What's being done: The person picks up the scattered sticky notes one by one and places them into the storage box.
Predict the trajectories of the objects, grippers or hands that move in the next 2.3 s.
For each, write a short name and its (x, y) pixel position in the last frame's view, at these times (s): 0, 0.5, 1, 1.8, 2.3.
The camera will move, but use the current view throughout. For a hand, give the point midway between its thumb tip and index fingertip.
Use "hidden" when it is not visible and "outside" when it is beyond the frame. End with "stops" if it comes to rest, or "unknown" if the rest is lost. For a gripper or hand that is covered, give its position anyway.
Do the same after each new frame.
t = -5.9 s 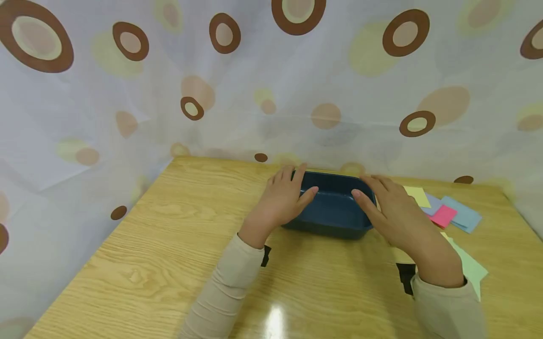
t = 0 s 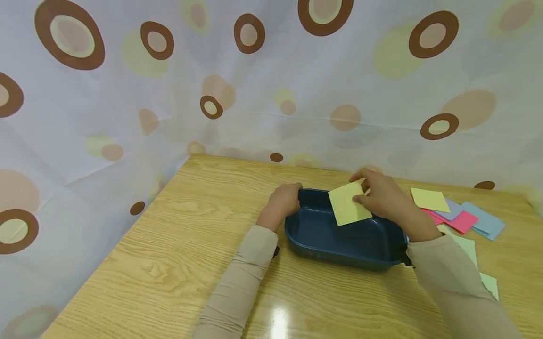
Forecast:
yellow sticky note pad: (350, 203) (317, 217) (317, 233) (310, 230) (310, 230)
right hand: (354, 189) (325, 205) (328, 217) (320, 215) (320, 216)

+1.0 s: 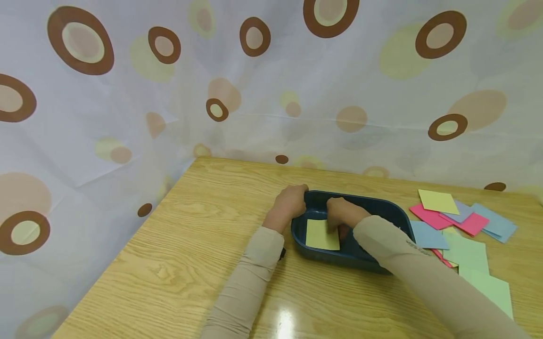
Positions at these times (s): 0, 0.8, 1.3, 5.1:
light green sticky note pad: (466, 252) (466, 252) (466, 252) (459, 238)
right hand: (334, 218) (326, 217) (326, 218) (453, 231)

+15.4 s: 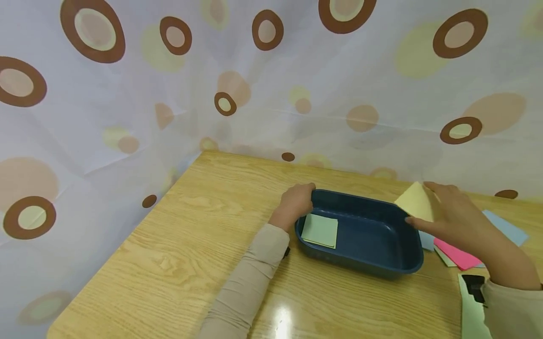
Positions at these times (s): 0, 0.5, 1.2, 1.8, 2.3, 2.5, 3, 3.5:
pale yellow sticky note pad: (418, 204) (349, 212) (327, 218) (315, 228) (313, 229) (313, 229) (318, 230) (319, 230)
right hand: (415, 200) (347, 213) (328, 218) (320, 224) (316, 225) (317, 226) (319, 220) (369, 200)

